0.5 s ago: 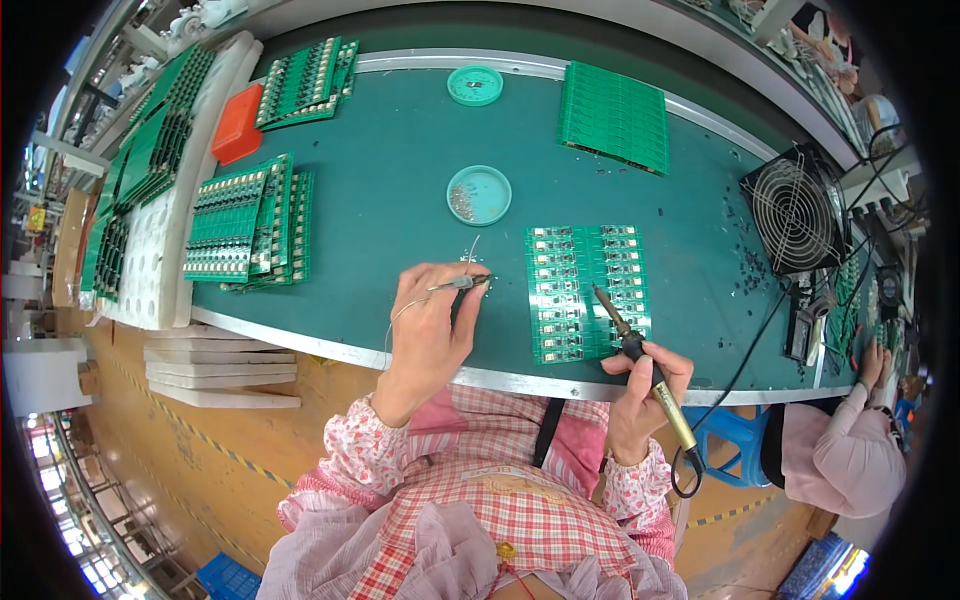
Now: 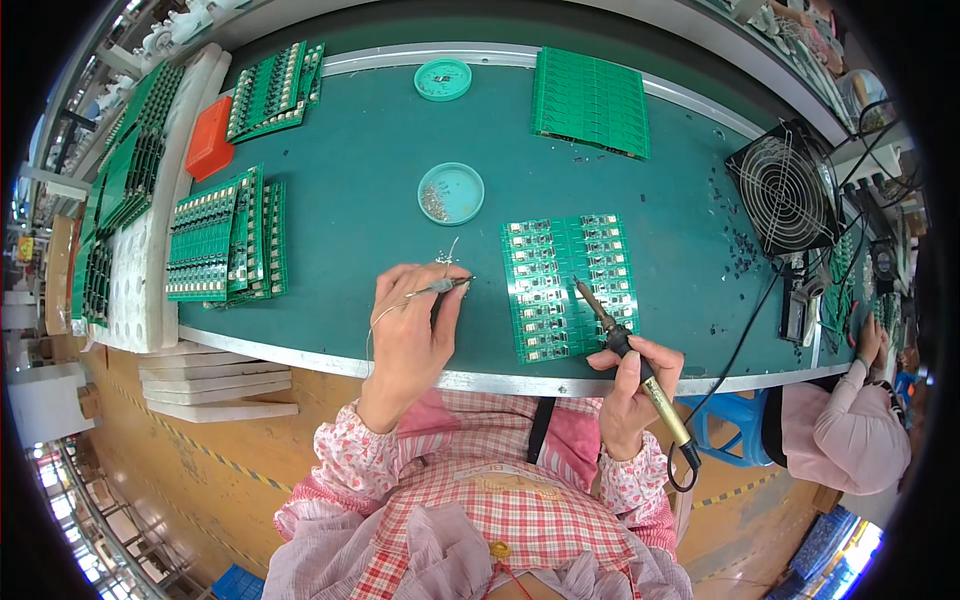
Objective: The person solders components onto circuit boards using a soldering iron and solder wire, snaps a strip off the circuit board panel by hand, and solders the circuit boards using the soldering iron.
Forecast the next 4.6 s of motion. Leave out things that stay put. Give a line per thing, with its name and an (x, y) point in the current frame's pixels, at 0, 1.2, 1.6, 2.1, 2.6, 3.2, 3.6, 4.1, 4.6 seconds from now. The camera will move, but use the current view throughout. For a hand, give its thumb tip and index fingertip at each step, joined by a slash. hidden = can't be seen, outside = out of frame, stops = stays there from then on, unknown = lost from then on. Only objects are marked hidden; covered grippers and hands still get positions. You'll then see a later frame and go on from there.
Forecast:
soldering iron: (636, 364) (624, 374) (616, 374) (612, 373) (606, 373) (595, 375) (600, 378) (635, 378) (632, 369)
metal tweezers: hidden hidden (488, 313) (488, 314) (491, 314) (492, 314) (494, 314) (446, 307) (421, 298)
right hand: (624, 355)/(636, 341) (604, 365)/(620, 350) (584, 384)/(608, 359) (579, 385)/(604, 356) (585, 362)/(598, 355) (572, 367)/(587, 354) (575, 369)/(593, 357) (620, 369)/(631, 358) (623, 362)/(632, 350)

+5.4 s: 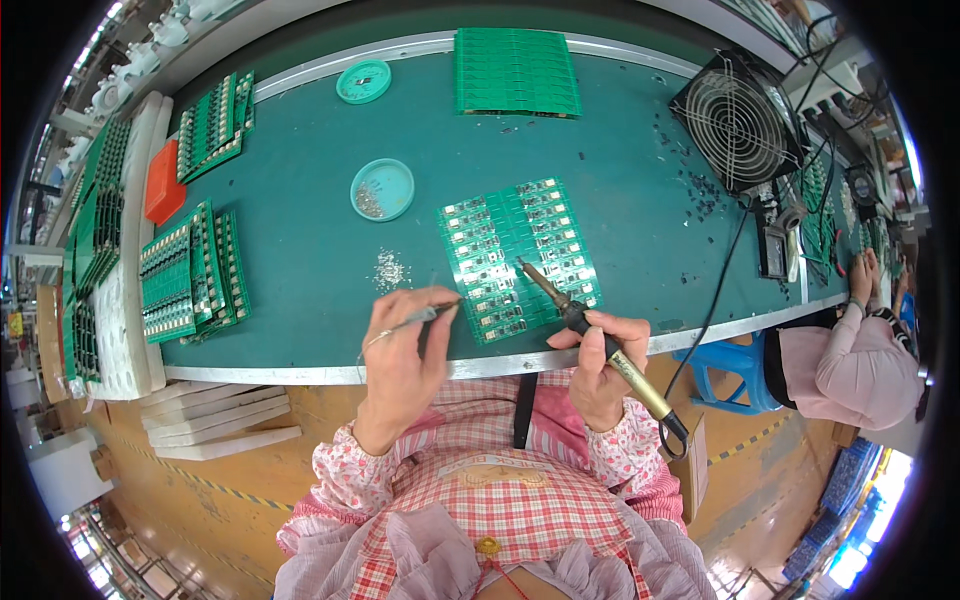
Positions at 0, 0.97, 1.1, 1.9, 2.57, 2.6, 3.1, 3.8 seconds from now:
soldering iron: (595, 336) (584, 362) (583, 363) (577, 358) (559, 365) (554, 367) (608, 369) (810, 287)
metal tweezers: (425, 315) (444, 314) (445, 314) (448, 313) (445, 316) (445, 316) (448, 315) (421, 328)
left hand: (438, 311)/(444, 303) (457, 314)/(464, 300) (459, 315)/(464, 301) (458, 314)/(464, 301) (458, 314)/(466, 301) (458, 314)/(466, 301) (460, 315)/(466, 302) (389, 351)/(391, 335)
right hand: (580, 332)/(592, 318) (563, 366)/(577, 342) (559, 373)/(574, 342) (557, 348)/(568, 339) (533, 352)/(547, 339) (531, 353)/(546, 340) (585, 356)/(599, 345) (816, 281)/(811, 276)

